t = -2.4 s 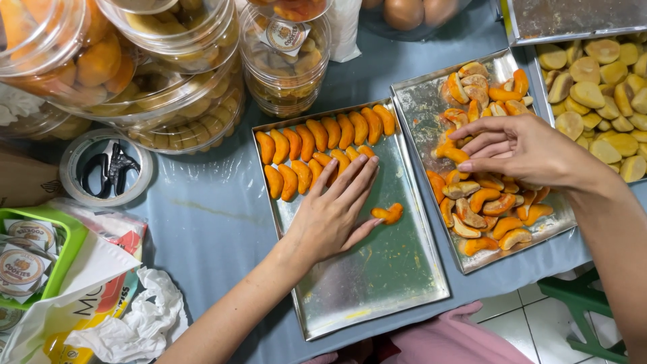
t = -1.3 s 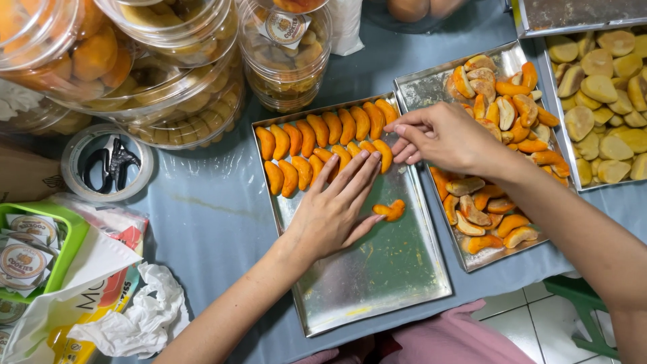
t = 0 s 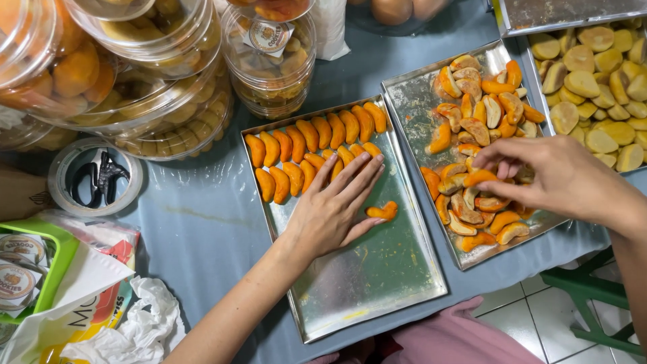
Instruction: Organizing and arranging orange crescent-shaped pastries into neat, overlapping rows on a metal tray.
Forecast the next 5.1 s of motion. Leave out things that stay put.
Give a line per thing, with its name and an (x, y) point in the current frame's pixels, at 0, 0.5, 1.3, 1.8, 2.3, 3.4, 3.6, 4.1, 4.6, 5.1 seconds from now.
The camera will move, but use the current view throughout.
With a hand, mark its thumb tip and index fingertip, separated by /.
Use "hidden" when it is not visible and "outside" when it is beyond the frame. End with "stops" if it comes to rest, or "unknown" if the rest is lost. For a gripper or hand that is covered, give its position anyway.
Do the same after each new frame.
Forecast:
orange crescent pastry with pale underside: (481, 178) (388, 152) (383, 149) (384, 152) (387, 159) (415, 127) stops
orange crescent pastry: hidden hidden hidden hidden hidden (507, 104) (503, 98) (383, 148) stops
right hand: (484, 191)/(476, 168) (385, 152)/(393, 142) (391, 155)/(393, 146) (386, 168)/(387, 147) (383, 181)/(384, 146) (500, 118)/(516, 105) (500, 113)/(502, 95) (390, 162)/(389, 151) (383, 163)/(382, 151) (387, 164)/(388, 147)

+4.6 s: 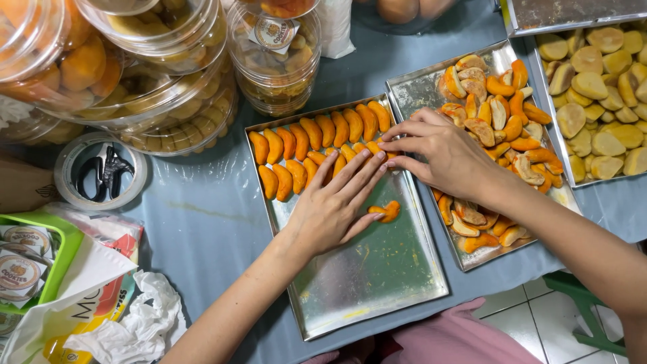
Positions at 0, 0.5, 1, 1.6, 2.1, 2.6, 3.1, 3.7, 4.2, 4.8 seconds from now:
orange crescent pastry: (386, 212) (386, 212) (386, 212) (386, 212) (368, 214) (284, 215) (276, 216) (277, 214) (282, 217) (281, 211)
orange crescent pastry: (448, 140) (448, 140) (448, 140) (448, 140) (448, 140) (448, 140) (448, 140) (448, 140) (448, 139) (332, 204)
left hand: (385, 214)/(385, 167) (386, 217)/(387, 166) (386, 218)/(388, 165) (381, 246)/(370, 227) (253, 169)/(286, 199) (222, 165)/(262, 190) (230, 165)/(266, 190) (247, 173)/(257, 207) (285, 205)/(255, 204) (283, 223)/(275, 213)
right hand: (388, 161)/(387, 149) (392, 163)/(394, 145) (394, 159)/(392, 140) (371, 174)/(371, 158) (376, 222)/(373, 214) (294, 225)/(293, 219) (282, 218)/(286, 213) (321, 212)/(313, 201) (443, 139)/(458, 123) (332, 213)/(336, 192)

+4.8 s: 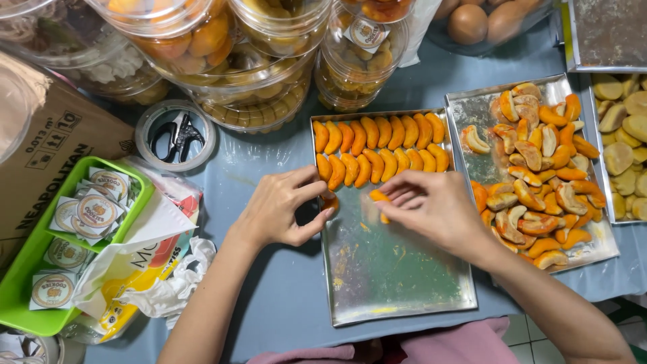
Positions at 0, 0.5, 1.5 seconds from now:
orange crescent pastry: (381, 202) (343, 205) (340, 206)
left hand: (332, 213)/(324, 203) (326, 209)/(316, 207) (346, 248)/(345, 209)
right hand: (378, 211)/(383, 193) (343, 220)/(344, 194) (461, 138)/(470, 124)

